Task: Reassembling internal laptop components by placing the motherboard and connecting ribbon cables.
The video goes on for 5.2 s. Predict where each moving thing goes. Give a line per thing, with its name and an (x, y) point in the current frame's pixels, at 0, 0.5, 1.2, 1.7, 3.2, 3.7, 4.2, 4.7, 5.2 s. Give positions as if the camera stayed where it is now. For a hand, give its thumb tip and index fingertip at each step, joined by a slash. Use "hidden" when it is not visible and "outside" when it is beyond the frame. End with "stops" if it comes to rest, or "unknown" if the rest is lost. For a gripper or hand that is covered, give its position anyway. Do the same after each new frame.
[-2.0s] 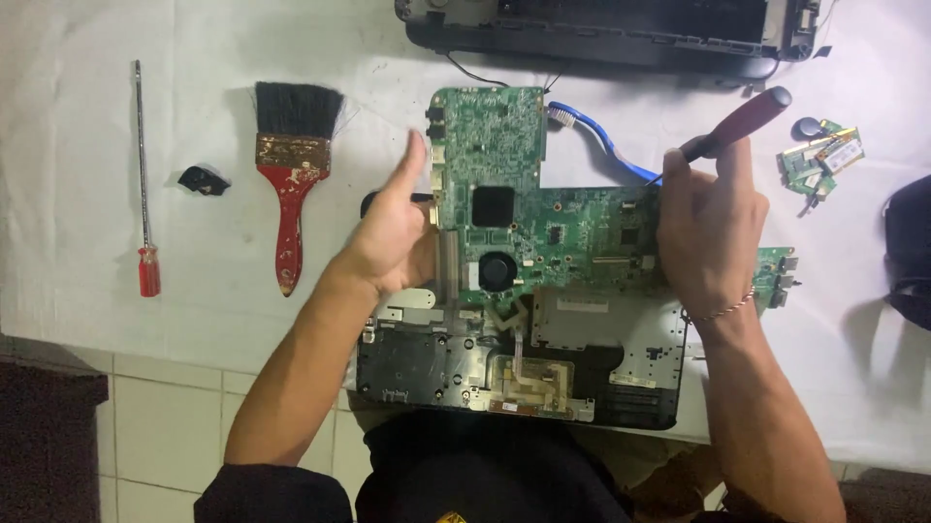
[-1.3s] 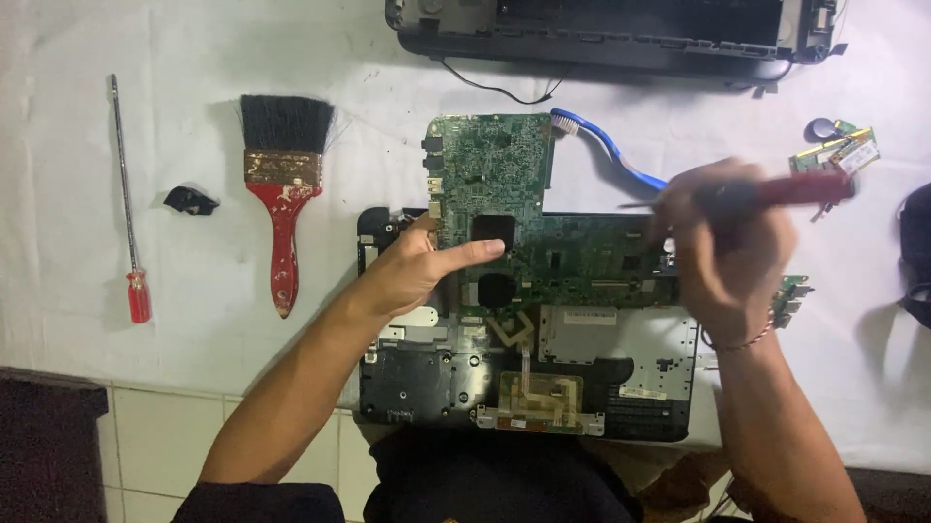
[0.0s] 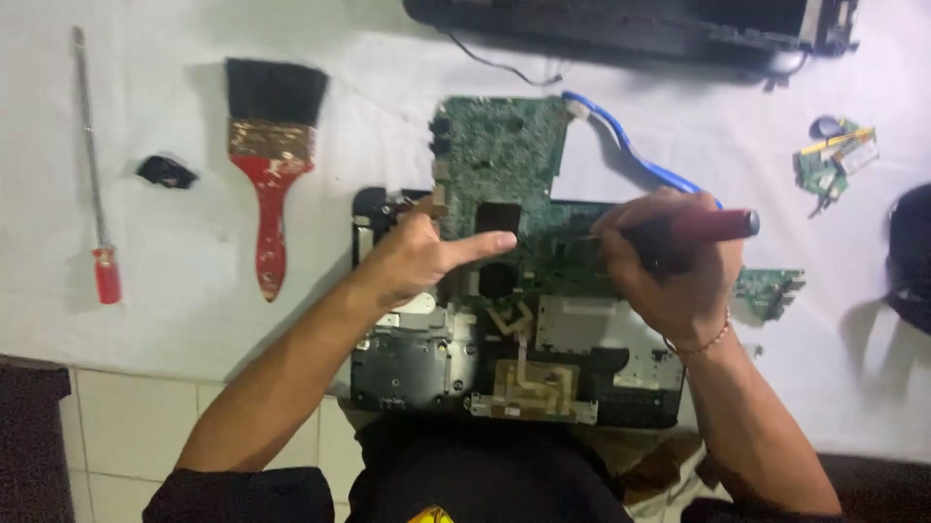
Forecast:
left hand: (492, 264)/(450, 280) (501, 250)/(438, 281) (507, 248)/(424, 259) stops

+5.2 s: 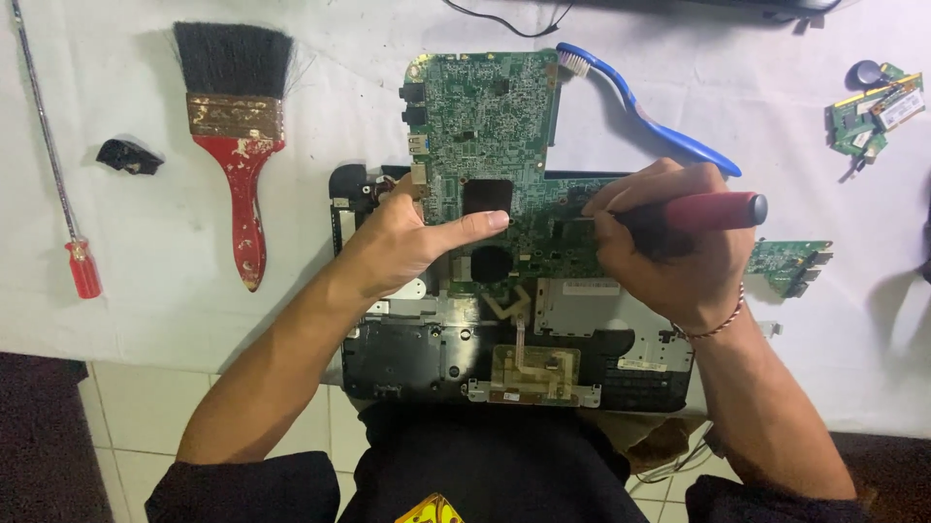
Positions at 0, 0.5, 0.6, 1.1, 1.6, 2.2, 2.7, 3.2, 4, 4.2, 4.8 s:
green laptop motherboard: (559, 228) (559, 227) (559, 227) (559, 227) (557, 230) (557, 229) (558, 228) (559, 229) (558, 232) (546, 250) (558, 369)
screwdriver with red and black handle: (666, 215) (664, 216) (665, 216) (694, 209) (701, 204) (663, 219) (663, 218) (828, 185) (707, 192) (707, 257) (665, 437)
left hand: (502, 228)/(408, 244) (501, 227)/(406, 242) (500, 229)/(410, 245) (498, 229)/(411, 244) (499, 224)/(427, 178) (500, 227)/(460, 229) (499, 229)/(422, 240) (495, 235)/(415, 251) (486, 246)/(430, 173) (489, 291)/(498, 235) (475, 380)/(479, 384)
right hand: (600, 224)/(626, 198) (596, 224)/(624, 199) (600, 225)/(626, 200) (621, 212)/(657, 196) (637, 215)/(657, 199) (595, 228)/(624, 204) (596, 226)/(624, 201) (770, 153)/(793, 146) (670, 163)/(677, 164) (635, 252)/(664, 242) (648, 400)/(643, 398)

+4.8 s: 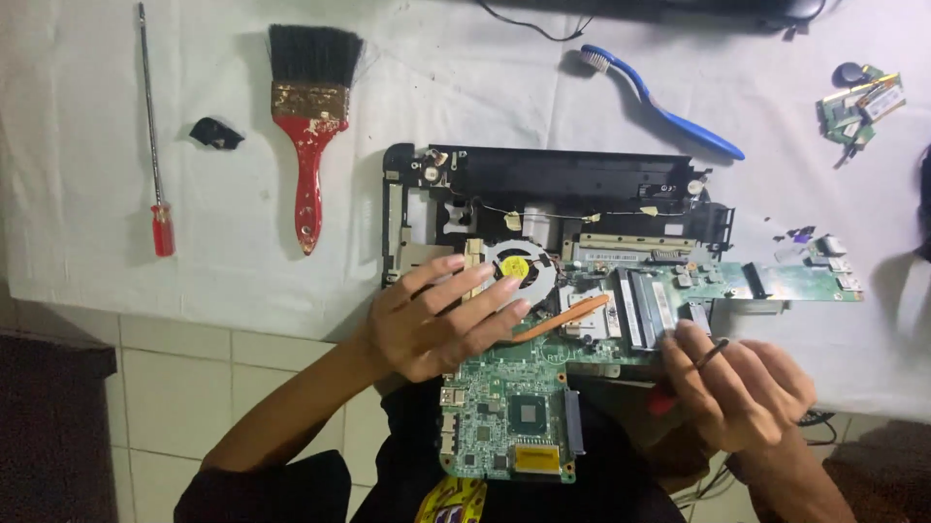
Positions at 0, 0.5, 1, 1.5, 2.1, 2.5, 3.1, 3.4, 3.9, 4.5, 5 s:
green laptop motherboard: (585, 320) (572, 314) (571, 317) (564, 307) (563, 291) stops
screwdriver with red and black handle: (687, 375) (657, 374) (646, 370) (645, 361) (729, 386) (742, 356) (892, 327) (861, 322) (853, 309) stops
silver metal bracket: (756, 307) (756, 307) (756, 307) (756, 307) (756, 307) (756, 307) (756, 307) (756, 307) (748, 308) (724, 319) (619, 290)
left hand: (512, 314)/(518, 306) (521, 324)/(525, 320) (514, 314)/(534, 317) (479, 266)/(524, 262) (441, 234)/(541, 237) (435, 238)/(537, 239) (561, 309)/(584, 236) (581, 313)/(606, 229) (584, 327)/(589, 237) (566, 325)/(596, 240) (566, 326)/(590, 233)
right hand: (669, 342)/(665, 341) (628, 346)/(640, 335) (641, 344)/(632, 336) (617, 337)/(630, 328) (721, 359)/(710, 329) (731, 322)/(732, 315) (861, 297)/(844, 352) (843, 296)/(856, 330) (789, 309)/(802, 313) (742, 321)/(768, 313) (640, 303)/(617, 286)

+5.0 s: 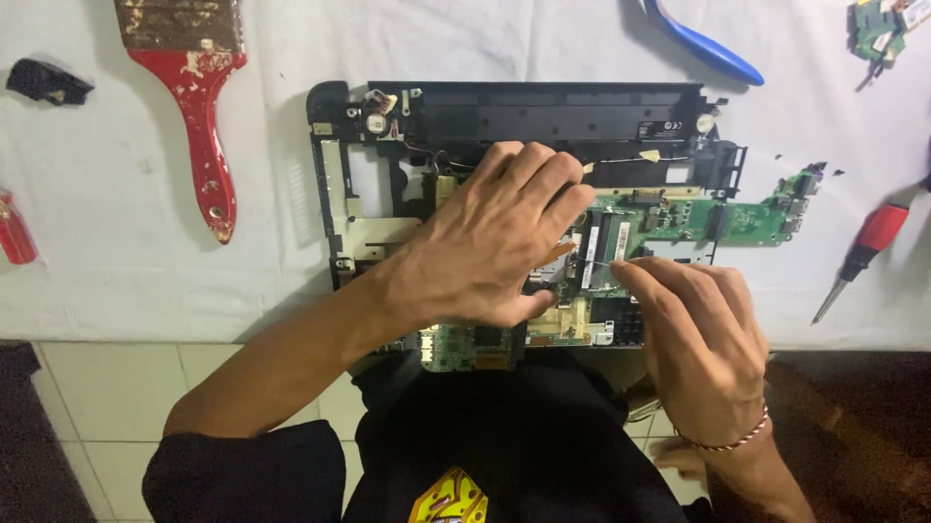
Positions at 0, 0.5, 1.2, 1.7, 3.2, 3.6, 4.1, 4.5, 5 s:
silver metal bracket: (620, 267) (589, 262) (565, 259) (573, 260) (590, 269) (566, 259) (545, 260) (533, 259) (578, 280)
right hand: (646, 283)/(620, 265) (610, 292)/(597, 268) (589, 289)/(581, 261) (609, 271)/(593, 267) (626, 299)/(585, 262) (605, 293)/(571, 241) (580, 285)/(561, 246) (577, 306)/(550, 256) (575, 286)/(570, 269)

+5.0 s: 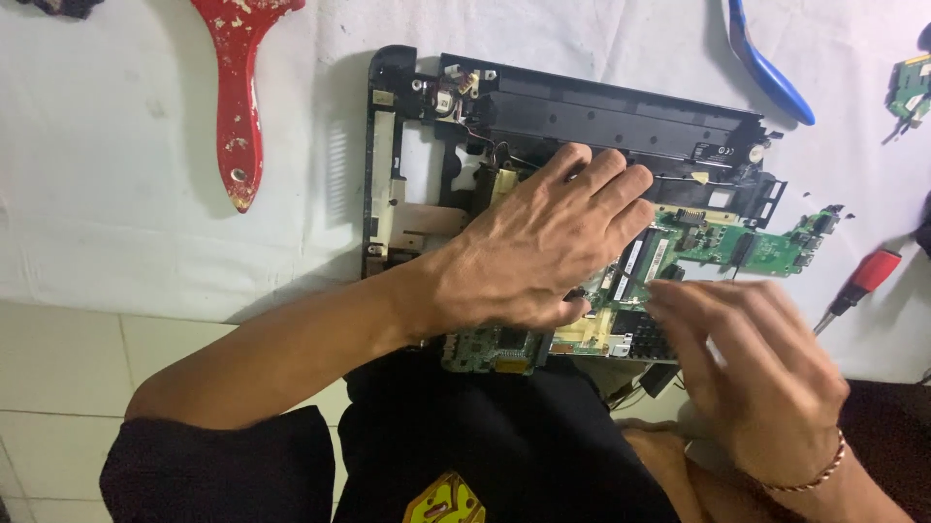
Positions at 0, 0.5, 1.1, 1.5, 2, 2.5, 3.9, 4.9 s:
silver metal bracket: (669, 305) (646, 282) (644, 289) (644, 289) (641, 286) (854, 239) (842, 239) (842, 239)
left hand: (584, 309)/(653, 201) (583, 311)/(647, 198) (584, 309)/(644, 201) (584, 310)/(645, 199) (584, 305)/(643, 198) (590, 314)/(649, 206) (599, 307)/(637, 247) (605, 297)/(634, 238)
right hand: (651, 307)/(650, 290) (655, 299)/(655, 286) (713, 320)/(658, 280) (690, 322)/(655, 294) (690, 323)/(651, 290) (871, 270)/(888, 280) (583, 368)/(622, 290) (846, 230)/(892, 196)

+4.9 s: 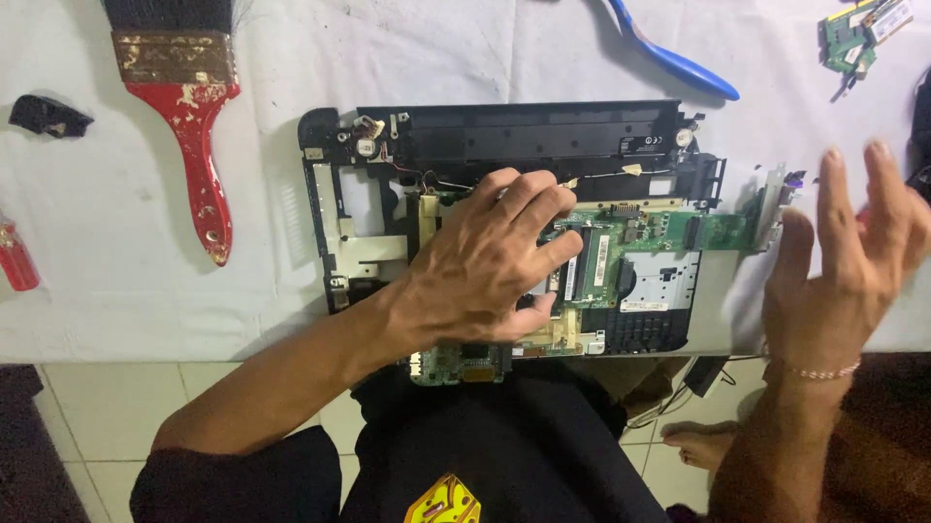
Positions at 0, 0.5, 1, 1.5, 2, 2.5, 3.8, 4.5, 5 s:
silver metal bracket: (768, 208) (778, 210) (790, 193) (616, 300) (557, 281) (548, 274) hidden (548, 278) (546, 280)
left hand: (550, 297)/(562, 237) (547, 287)/(564, 240) (549, 289)/(561, 237) (553, 294)/(568, 232) (555, 276)/(565, 234) (568, 301)/(564, 232) (560, 294)/(559, 222) (562, 272)/(558, 215) (548, 279)/(558, 223)
right hand: (798, 194)/(833, 154) (795, 190)/(786, 168) (767, 176)/(787, 185) (597, 313)/(613, 280) (582, 296)/(573, 279) (610, 288)/(579, 290) (568, 282)/(565, 277) (623, 296)/(594, 281) (585, 299)/(614, 293)

